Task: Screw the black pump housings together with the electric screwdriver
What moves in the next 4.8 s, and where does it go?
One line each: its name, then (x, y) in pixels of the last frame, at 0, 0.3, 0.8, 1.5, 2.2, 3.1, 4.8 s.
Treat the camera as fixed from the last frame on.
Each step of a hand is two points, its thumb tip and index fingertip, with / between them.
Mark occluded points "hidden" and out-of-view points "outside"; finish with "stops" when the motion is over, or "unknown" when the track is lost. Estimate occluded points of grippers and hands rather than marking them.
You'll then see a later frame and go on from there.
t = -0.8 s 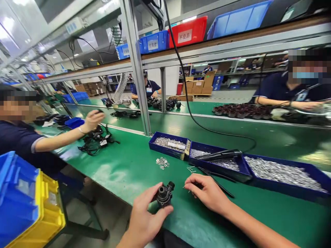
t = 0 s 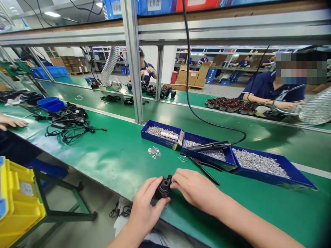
left hand: (164, 196)/(163, 179) (165, 196)/(163, 179) (165, 196)/(163, 178) (165, 196)/(164, 179) (186, 217)/(190, 204) (168, 220)/(174, 222) (154, 185)/(158, 185)
right hand: (173, 183)/(175, 188) (169, 176)/(173, 187) (175, 180)/(177, 186) (173, 183)/(176, 188) (164, 173)/(165, 176) (174, 171)/(158, 170) unknown

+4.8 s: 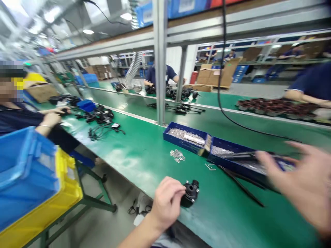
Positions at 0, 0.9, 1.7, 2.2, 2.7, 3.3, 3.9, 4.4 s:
black electric screwdriver: (248, 157) (240, 141) (248, 156) (233, 162) (225, 158) (206, 155) (208, 157) (218, 158)
left hand: (180, 190)/(186, 191) (196, 207)/(194, 187) (195, 200)/(190, 187) (195, 199)/(191, 185) (195, 199)/(189, 187) (200, 201)/(193, 193) (196, 201)/(191, 186) (197, 200)/(193, 185)

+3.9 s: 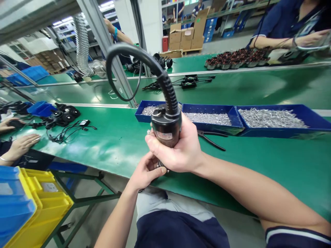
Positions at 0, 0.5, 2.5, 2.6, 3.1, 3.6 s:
black pump housing: (161, 165) (158, 165) (147, 168) (148, 167) (163, 163) (163, 163)
black electric screwdriver: (167, 127) (164, 126) (150, 133) (147, 131) (157, 117) (156, 118)
right hand: (149, 139)/(157, 131) (123, 138)/(145, 123) (123, 146)/(127, 137) (122, 144)/(127, 134) (125, 124)/(144, 114) (135, 126)/(141, 118)

